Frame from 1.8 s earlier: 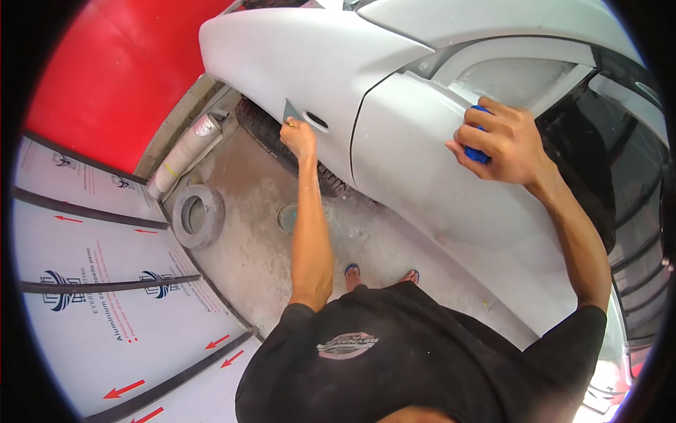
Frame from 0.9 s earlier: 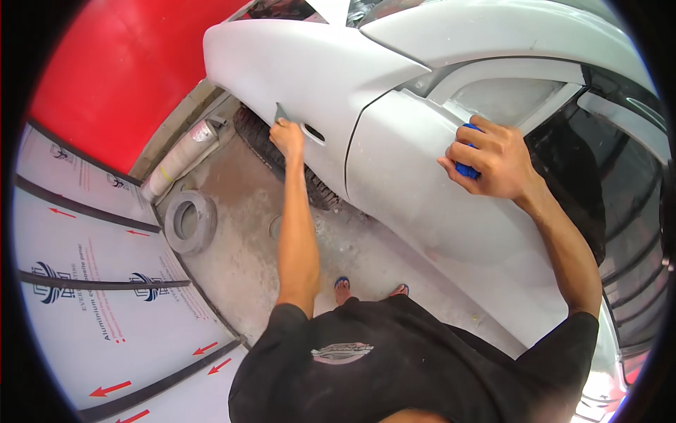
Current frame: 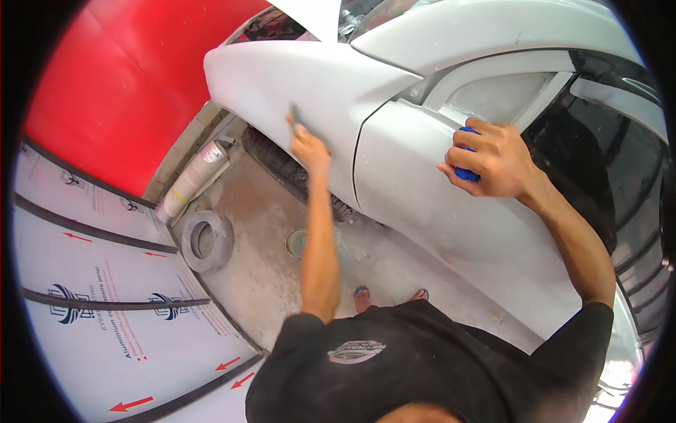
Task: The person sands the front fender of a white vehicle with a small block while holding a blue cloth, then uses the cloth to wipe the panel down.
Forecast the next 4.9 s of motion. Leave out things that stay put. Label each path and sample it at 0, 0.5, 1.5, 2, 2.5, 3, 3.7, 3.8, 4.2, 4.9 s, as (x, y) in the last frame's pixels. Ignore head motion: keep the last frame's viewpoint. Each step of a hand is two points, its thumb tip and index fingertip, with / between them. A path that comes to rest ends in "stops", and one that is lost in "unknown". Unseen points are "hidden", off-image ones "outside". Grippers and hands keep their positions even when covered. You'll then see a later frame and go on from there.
small grey sanding block: (296, 116) (360, 141) (304, 95) (354, 115) (323, 91) (274, 85) (296, 121) (279, 117) (272, 122) (264, 130)
left hand: (300, 125)/(291, 114) (352, 146)/(338, 123) (313, 109)/(301, 91) (352, 128)/(339, 103) (323, 102)/(312, 81) (282, 94)/(281, 89) (299, 128)/(288, 114) (289, 127)/(280, 118) (281, 130)/(280, 128) (270, 133)/(270, 129)

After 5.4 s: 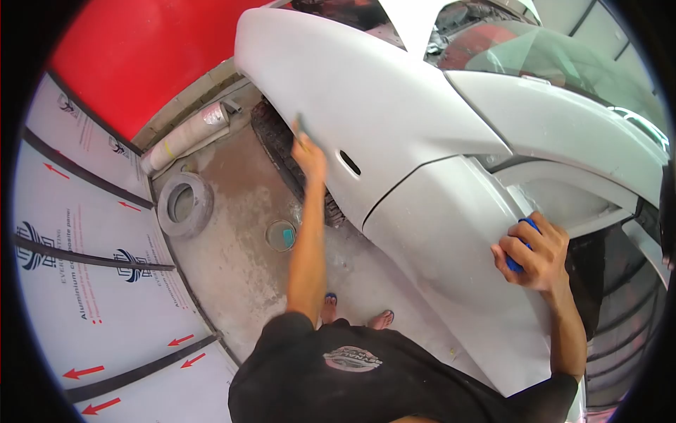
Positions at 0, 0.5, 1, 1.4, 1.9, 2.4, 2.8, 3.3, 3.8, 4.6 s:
small grey sanding block: (300, 126) (306, 132) (279, 109) (277, 112) (296, 131) (306, 123) (298, 104) (284, 86) (334, 127) (352, 124)
blue cloth: (521, 246) (521, 246) (520, 245) (504, 228) (505, 215) (509, 225) (535, 310) stops
left hand: (303, 134)/(298, 125) (306, 141)/(299, 127) (281, 113)/(276, 104) (286, 119)/(284, 113) (301, 137)/(293, 124) (308, 133)/(300, 117) (300, 113)/(292, 100) (292, 98)/(286, 89) (337, 139)/(329, 115) (344, 126)/(337, 98)
right hand: (502, 241)/(511, 247) (502, 237)/(508, 241) (501, 238)/(507, 240) (487, 221)/(493, 224) (489, 200)/(490, 202) (499, 204)/(498, 208) (552, 295)/(549, 295) stops

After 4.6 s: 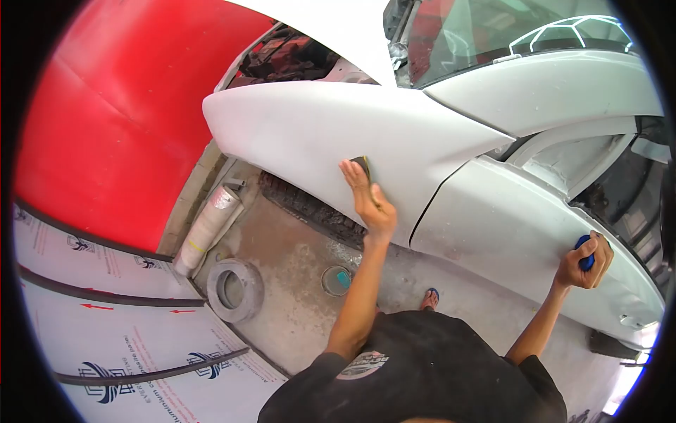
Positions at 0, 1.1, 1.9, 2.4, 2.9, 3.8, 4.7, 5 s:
small grey sanding block: (362, 170) (296, 135) (317, 135) (328, 138) (268, 133) (267, 154) (298, 178) (270, 169)
left hand: (356, 175)/(337, 154) (307, 147)/(294, 132) (322, 149)/(310, 130) (331, 150)/(317, 127) (272, 139)/(262, 129) (280, 160)/(275, 157) (305, 182)/(292, 174) (278, 174)/(280, 170)

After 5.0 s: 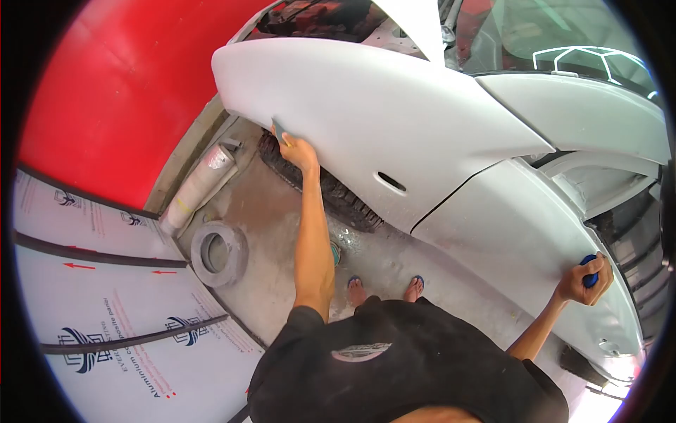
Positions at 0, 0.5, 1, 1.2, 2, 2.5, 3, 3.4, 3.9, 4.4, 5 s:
small grey sanding block: (279, 131) (301, 153) (346, 168) (280, 133) (274, 105) (314, 106) (367, 130) (370, 133) (287, 97) (307, 194) (294, 319)
blue cloth: (588, 272) (589, 271) (589, 272) (589, 271) (589, 271) (589, 271) (589, 271) (589, 272) (589, 271) (524, 182) (483, 206)
left hand: (288, 138)/(289, 133) (305, 155)/(313, 153) (349, 173)/(334, 160) (297, 139)/(291, 132) (284, 113)/(280, 106) (320, 120)/(309, 104) (371, 144)/(361, 117) (365, 141)/(356, 115) (289, 106)/(278, 92) (308, 202)/(308, 208) (293, 315)/(291, 319)
right hand: (602, 260)/(599, 259) (604, 259)/(600, 257) (603, 257)/(600, 254) (603, 258)/(601, 255) (603, 258)/(600, 258) (603, 259)/(600, 257) (602, 259)/(600, 257) (603, 259)/(600, 257) (603, 261)/(603, 256) (525, 191)/(528, 161) (595, 66)/(537, 89)

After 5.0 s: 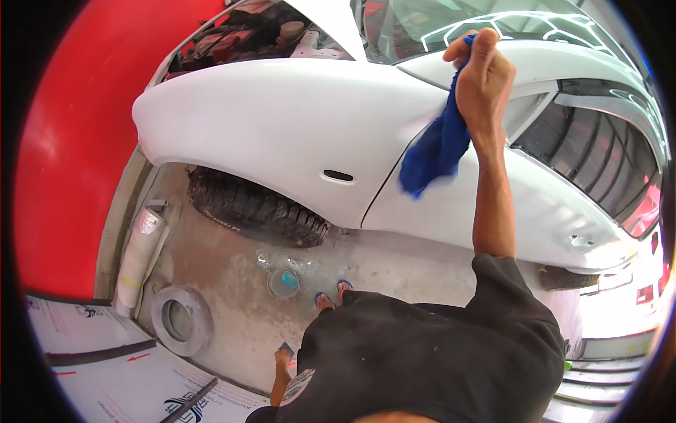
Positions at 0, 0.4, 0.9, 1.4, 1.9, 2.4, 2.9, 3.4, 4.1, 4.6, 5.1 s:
small grey sanding block: (285, 351) (272, 309) (240, 307) (197, 305) (203, 334) (207, 346) (196, 317) (178, 286) (157, 243) (176, 268) (172, 264)
blue cloth: (438, 143) (409, 107) (336, 107) (165, 123) (143, 133) (152, 155) (216, 153) (285, 192) (266, 114) (380, 120) (182, 101)
left hand: (282, 347)/(282, 352) (271, 308)/(272, 310) (238, 305)/(243, 311) (193, 303)/(199, 306) (197, 331)/(205, 335) (199, 341)/(207, 346) (189, 314)/(194, 316) unknown
right hand: (489, 31)/(450, 57) outside (323, 99)/(333, 65) (153, 114)/(154, 89) (130, 130)/(125, 114) (146, 155)/(138, 144) (221, 166)/(214, 145) (285, 174)/(312, 181) (276, 79)/(314, 81) (414, 93)/(450, 113) (178, 88)/(183, 69)

